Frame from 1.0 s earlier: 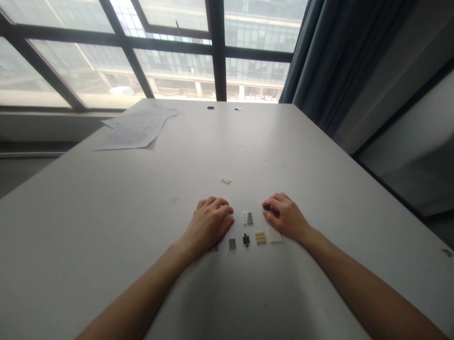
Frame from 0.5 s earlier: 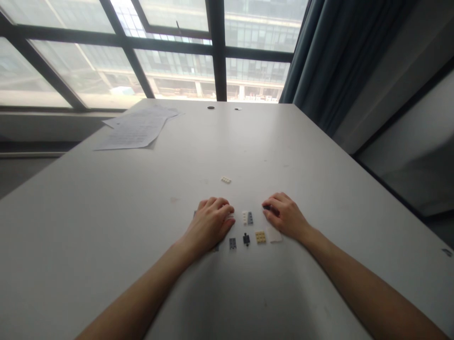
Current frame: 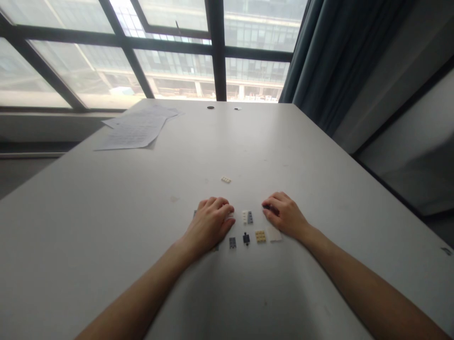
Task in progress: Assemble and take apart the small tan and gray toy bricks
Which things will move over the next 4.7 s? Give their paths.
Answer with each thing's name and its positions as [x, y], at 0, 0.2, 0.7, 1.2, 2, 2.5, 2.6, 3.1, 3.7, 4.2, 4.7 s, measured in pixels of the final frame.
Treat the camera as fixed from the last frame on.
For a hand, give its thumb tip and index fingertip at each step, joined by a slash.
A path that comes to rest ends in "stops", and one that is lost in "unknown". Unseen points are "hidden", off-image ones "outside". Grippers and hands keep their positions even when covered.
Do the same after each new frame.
left hand: [233, 218]/[235, 213] [233, 218]/[235, 213] [233, 219]/[235, 214] [235, 218]/[234, 215] [235, 218]/[235, 215] [235, 218]/[235, 215] [235, 218]/[235, 215] [235, 219]/[234, 215] [236, 218]/[235, 215] [222, 200]/[224, 200] [209, 197]/[209, 196]
right hand: [266, 210]/[263, 207] [266, 210]/[263, 208] [266, 210]/[263, 208] [266, 209]/[263, 208] [266, 209]/[263, 208] [266, 209]/[262, 208] [266, 209]/[263, 208] [266, 209]/[263, 208] [266, 209]/[263, 208] [266, 209]/[263, 208] [260, 218]/[258, 215]

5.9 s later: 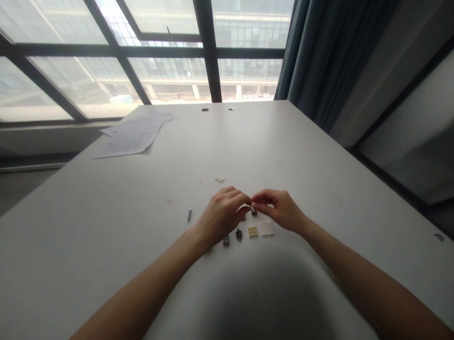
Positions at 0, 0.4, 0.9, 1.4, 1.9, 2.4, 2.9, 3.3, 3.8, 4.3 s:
narrow cream plate: [220, 179] [220, 179] [220, 179] [221, 181] [211, 188] [228, 286] [222, 284] [271, 231] [277, 226] [278, 228]
left hand: [251, 207]/[249, 208] [216, 192]/[214, 193] [216, 186]/[217, 178] [221, 181]/[222, 181] [211, 192]/[213, 190] [228, 274]/[229, 280] [229, 275]/[231, 274] [183, 257]/[184, 255] [160, 229]/[158, 225] [157, 227]/[154, 223]
right hand: [253, 205]/[251, 202] [265, 204]/[261, 208] [265, 207]/[262, 208] [270, 203]/[266, 202] [276, 201]/[273, 197] [233, 319]/[230, 304] [227, 300]/[217, 292] [276, 239]/[268, 229] [286, 232]/[274, 219] [299, 214]/[294, 203]

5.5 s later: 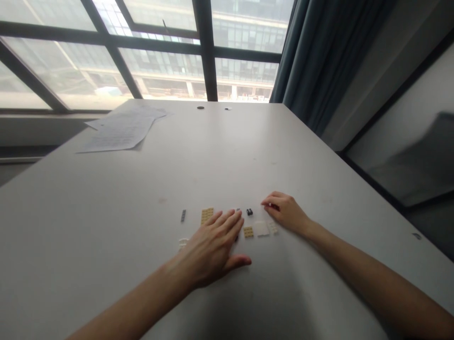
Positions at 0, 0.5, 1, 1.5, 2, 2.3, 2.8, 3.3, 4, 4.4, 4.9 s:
narrow gray strip: [183, 216] [183, 216] [183, 216] [183, 216] [183, 216] [183, 216] [183, 216] [185, 214] [240, 213] stops
left hand: [251, 264]/[247, 222] [247, 246]/[243, 223] [197, 229]/[206, 211] [157, 249]/[163, 234] [163, 254]/[169, 240] [164, 254]/[169, 241] [166, 240]/[171, 226] [185, 217]/[187, 209] [241, 218]/[241, 211] [240, 219]/[239, 209] [185, 232]/[185, 220]
right hand: [267, 207]/[261, 207] [272, 206]/[267, 207] [271, 207]/[267, 201] [265, 219]/[259, 213] [247, 230]/[240, 224] [259, 219]/[253, 213] [270, 217]/[264, 211] [277, 211]/[273, 209] [275, 208]/[272, 208] [276, 209]/[272, 208] [280, 237]/[275, 222]

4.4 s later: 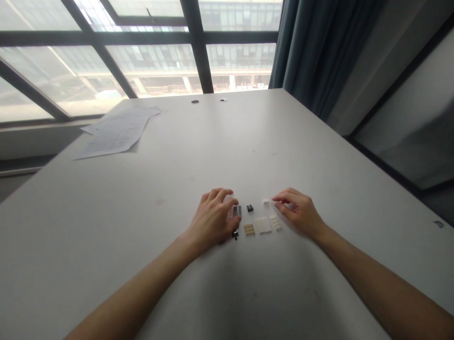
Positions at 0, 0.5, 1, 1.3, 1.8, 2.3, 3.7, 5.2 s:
narrow cream plate: [276, 223] [276, 223] [260, 205] [221, 216] [225, 214] stops
small white brick: [266, 203] [266, 203] hidden hidden hidden hidden [268, 180] [269, 180]
large tan plate group: [206, 217] [206, 217] [206, 217] [206, 217] [206, 217] hidden [206, 217] [207, 204]
left hand: [239, 216]/[238, 206] [183, 234]/[182, 221] [173, 238]/[175, 232] [179, 243]/[181, 237] [204, 248]/[209, 228] [227, 241]/[232, 220] [198, 235]/[204, 218] [202, 217]/[205, 199]
right hand: [277, 203]/[273, 203] [284, 232]/[277, 217] [262, 212]/[261, 202] [224, 221]/[223, 212] [243, 215]/[240, 203] [241, 219]/[239, 208] [269, 181]/[266, 179] [266, 197]/[261, 199]

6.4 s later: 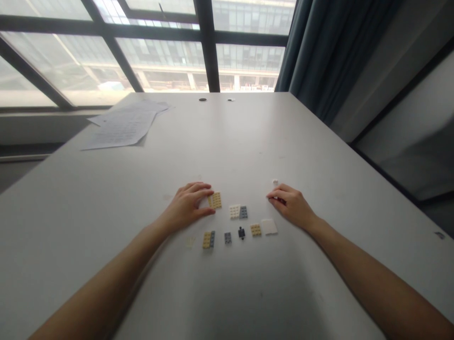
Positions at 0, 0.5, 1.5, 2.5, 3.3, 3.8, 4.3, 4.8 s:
large tan plate group: [215, 200] [216, 199] [242, 189] [265, 184] stops
white studded plate: [237, 212] [237, 212] [237, 212] [237, 212] [248, 209] [271, 200] stops
gray studded plate: [242, 212] [242, 212] [242, 212] [242, 212] [257, 209] [278, 200] stops
smooth white tiles: [269, 227] [269, 227] [269, 227] [269, 227] [269, 227] [269, 227] [269, 227] [282, 222]
left hand: [214, 210]/[215, 193] [220, 206]/[218, 191] [245, 193]/[244, 185] [245, 208]/[245, 193] [250, 214]/[250, 212] [272, 205]/[273, 199] [250, 234]/[250, 217] [265, 229]/[260, 231]
right hand: [272, 198]/[266, 199] [271, 198]/[266, 199] [276, 197]/[271, 197] [270, 197]/[266, 192] [258, 213]/[255, 206] [280, 204]/[276, 197] [270, 234]/[262, 219] [281, 226]/[276, 217]

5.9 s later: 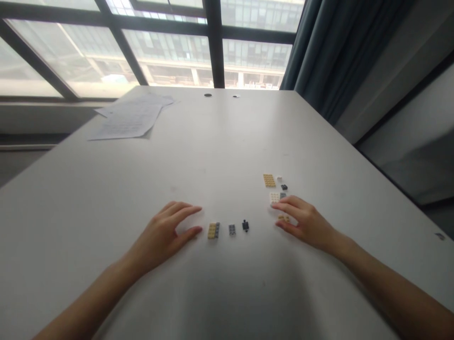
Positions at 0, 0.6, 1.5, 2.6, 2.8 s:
tan and gray brick group: [214, 230] [214, 230] [214, 230] [213, 231] [224, 226]
small gray plate: [232, 230] [232, 230] [232, 230] [233, 228] [245, 223]
black axle brick: [245, 226] [244, 228] [263, 200] stops
left hand: [200, 227]/[203, 210] [198, 223]/[201, 223] [256, 181]/[255, 182] [221, 237]/[223, 223] [231, 233]/[233, 219]
right hand: [278, 221]/[270, 209] [248, 231]/[242, 229] [263, 203]/[261, 202] [234, 234]/[230, 229] [245, 227]/[242, 223]

